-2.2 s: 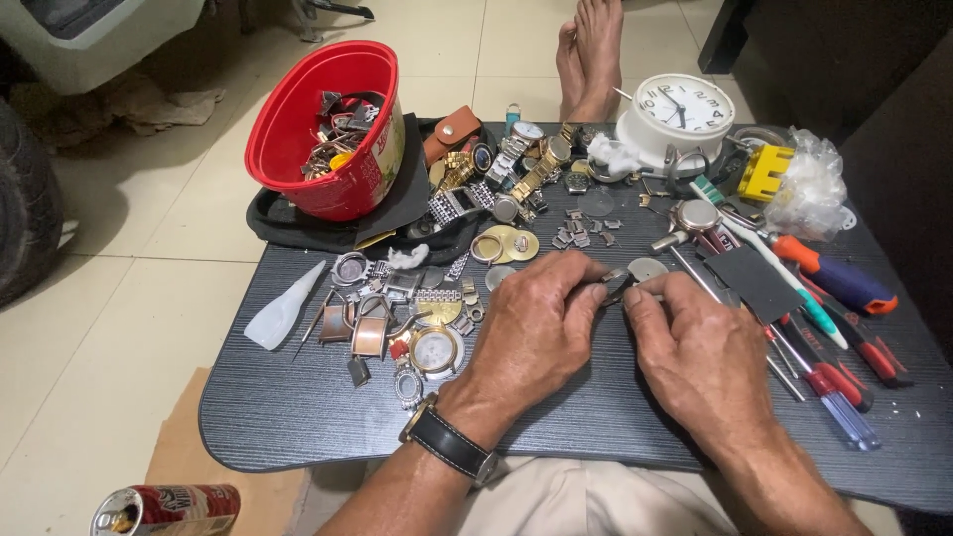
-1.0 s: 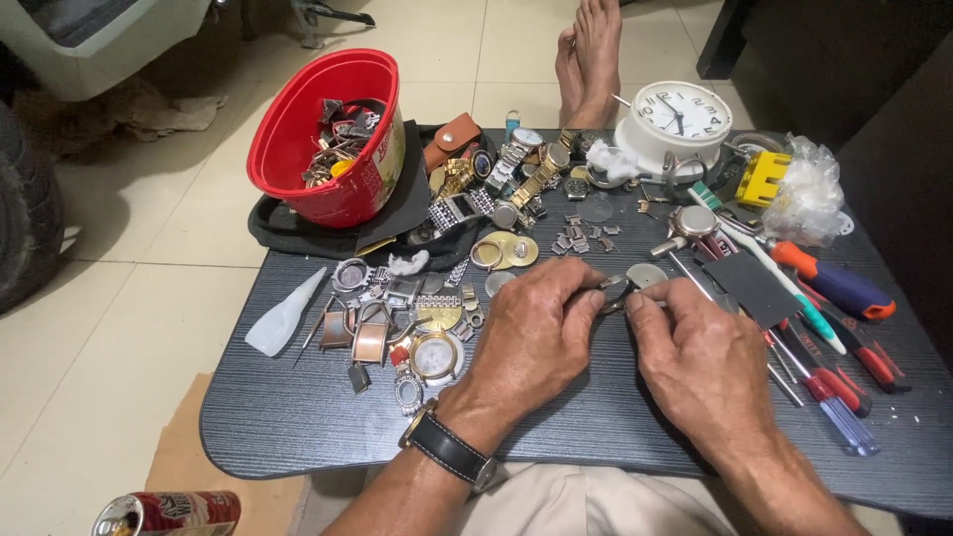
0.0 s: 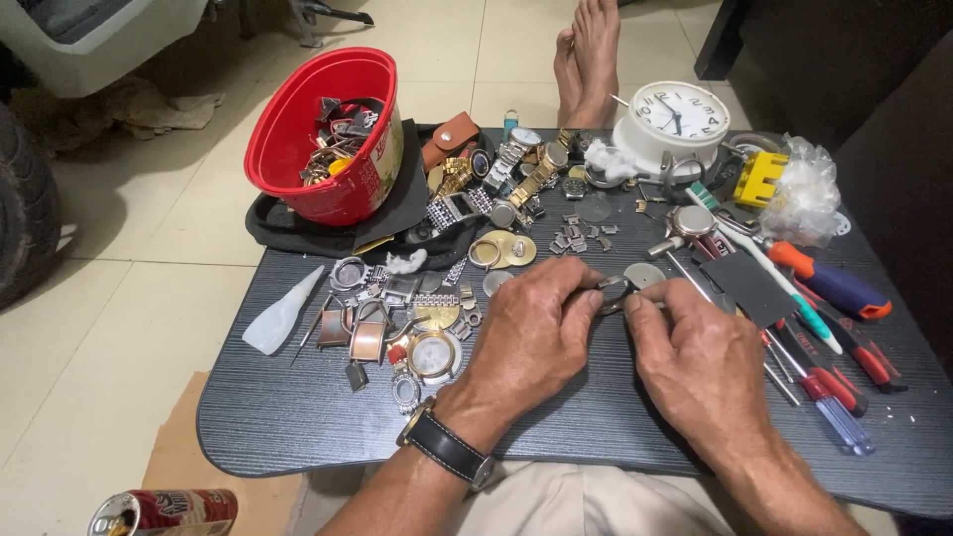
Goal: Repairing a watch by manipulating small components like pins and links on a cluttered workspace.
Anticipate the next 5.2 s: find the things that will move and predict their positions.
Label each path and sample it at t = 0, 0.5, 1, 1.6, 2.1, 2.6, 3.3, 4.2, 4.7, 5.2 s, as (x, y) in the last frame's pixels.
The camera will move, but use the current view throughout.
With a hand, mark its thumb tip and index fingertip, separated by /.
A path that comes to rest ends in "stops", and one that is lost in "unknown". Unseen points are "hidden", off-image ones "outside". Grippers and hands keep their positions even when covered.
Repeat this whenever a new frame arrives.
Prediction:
right hand: (639, 306)/(639, 314) (641, 307)/(640, 318) (633, 310)/(636, 321) (637, 310)/(635, 327) (636, 310)/(636, 322) (641, 307)/(641, 320) (631, 312)/(631, 326) (643, 314)/(642, 327) (625, 322)/(632, 333) (638, 315)/(640, 328)

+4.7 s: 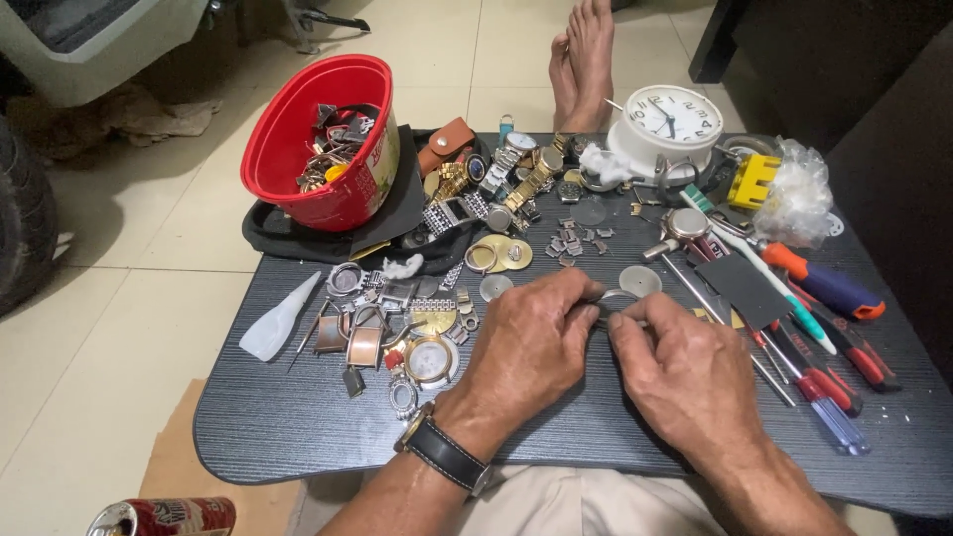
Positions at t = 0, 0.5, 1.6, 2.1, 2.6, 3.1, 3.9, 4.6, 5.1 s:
right hand: (621, 325)/(628, 336) (634, 318)/(636, 330) (639, 316)/(641, 330) (628, 320)/(634, 326) (630, 323)/(631, 332) (640, 317)/(631, 315) (641, 326)/(641, 327) (639, 329)/(637, 334) (635, 333)/(629, 338)

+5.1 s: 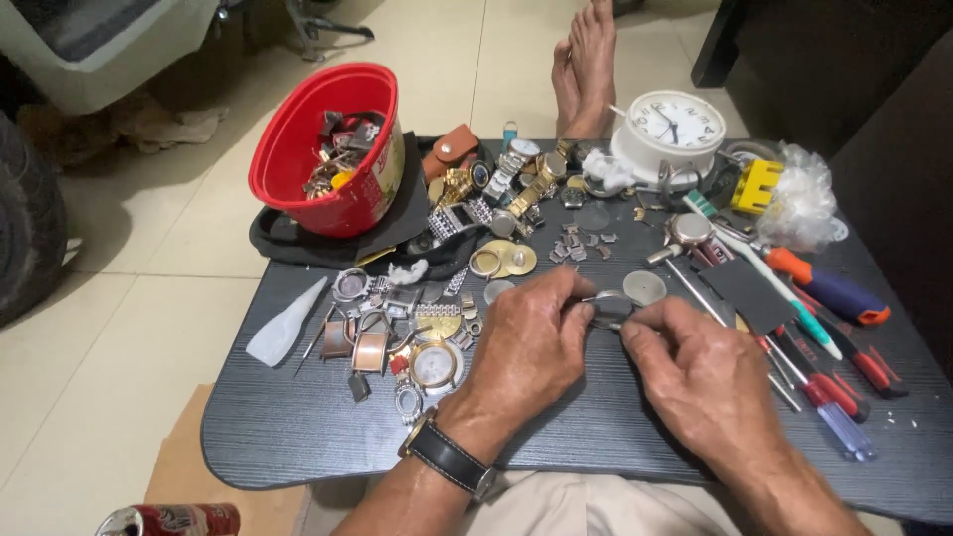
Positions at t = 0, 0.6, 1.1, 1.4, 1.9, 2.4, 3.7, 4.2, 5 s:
dark metal watch case: (609, 308) (606, 306) (606, 303) (602, 302) (602, 300) (601, 298) (598, 285) stops
left hand: (580, 311)/(588, 304) (579, 309)/(584, 297) (579, 307)/(584, 293) (577, 307)/(582, 294) (574, 304)/(581, 289) (574, 303)/(578, 288) (573, 293)/(582, 278) (572, 295)/(580, 280) (576, 291)/(583, 271)
right hand: (636, 337)/(630, 342) (630, 335)/(628, 339) (630, 334)/(628, 343) (623, 331)/(621, 336) (620, 332)/(621, 338) (622, 330)/(622, 333) (620, 316)/(620, 312) stops

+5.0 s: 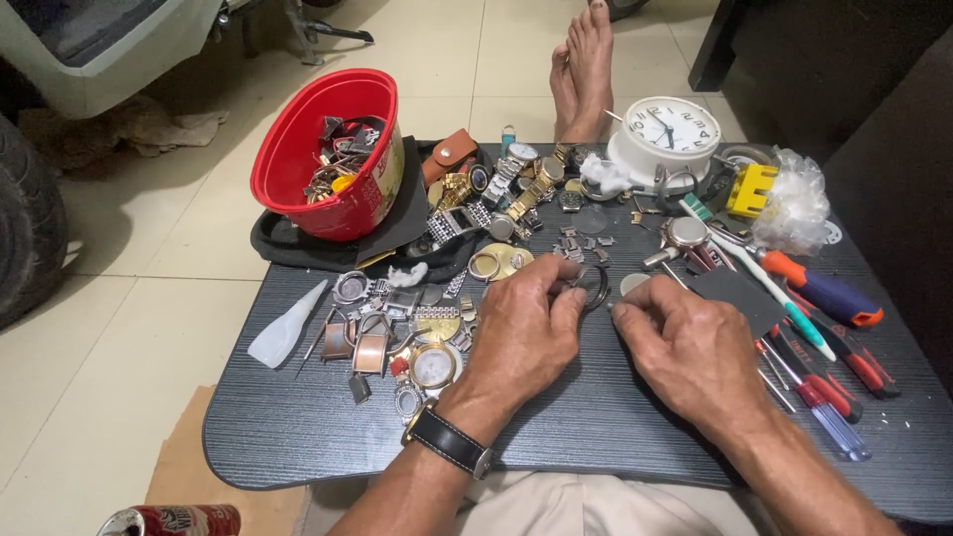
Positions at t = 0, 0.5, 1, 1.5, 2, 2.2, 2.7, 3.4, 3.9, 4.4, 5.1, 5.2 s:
dark metal watch case: (590, 286) (594, 286) (586, 298) (593, 294) (590, 291) (593, 295) (596, 315) (589, 312) (594, 313) (594, 312) (575, 289) (581, 290)
left hand: (574, 294)/(581, 274) (574, 294)/(584, 271) (569, 285)/(592, 268) (577, 292)/(580, 259) (595, 314)/(591, 249) (577, 301)/(593, 263) (563, 287)/(572, 283) (557, 280)/(570, 280) (565, 290)/(572, 290) (573, 297)/(575, 298) (572, 302)/(573, 261) (567, 294)/(565, 256)
right hand: (621, 317)/(622, 315) (620, 320)/(624, 320) (629, 300)/(626, 300) (632, 286)/(619, 270) (620, 299)/(618, 299) (626, 294)/(618, 290) (615, 309)/(607, 290) (615, 308)/(617, 307) (612, 305)/(621, 313) (616, 314)/(618, 325) stops

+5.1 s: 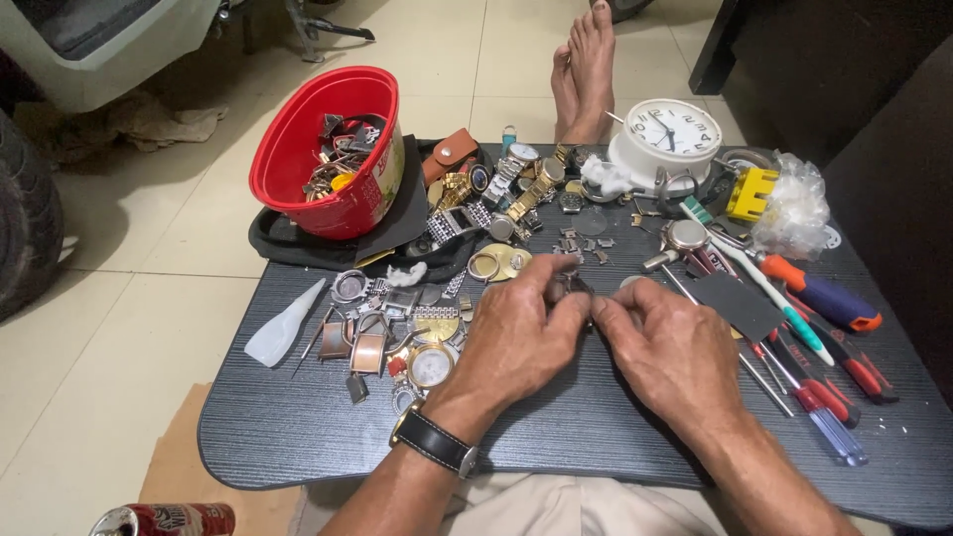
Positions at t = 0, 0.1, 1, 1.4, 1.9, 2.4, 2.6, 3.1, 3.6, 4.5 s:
dark metal watch case: (572, 289) (578, 290) (584, 276) stops
left hand: (569, 301)/(570, 261) (564, 294)/(563, 255) (563, 298)/(587, 257) (563, 298)/(580, 260) (568, 301)/(588, 264) stops

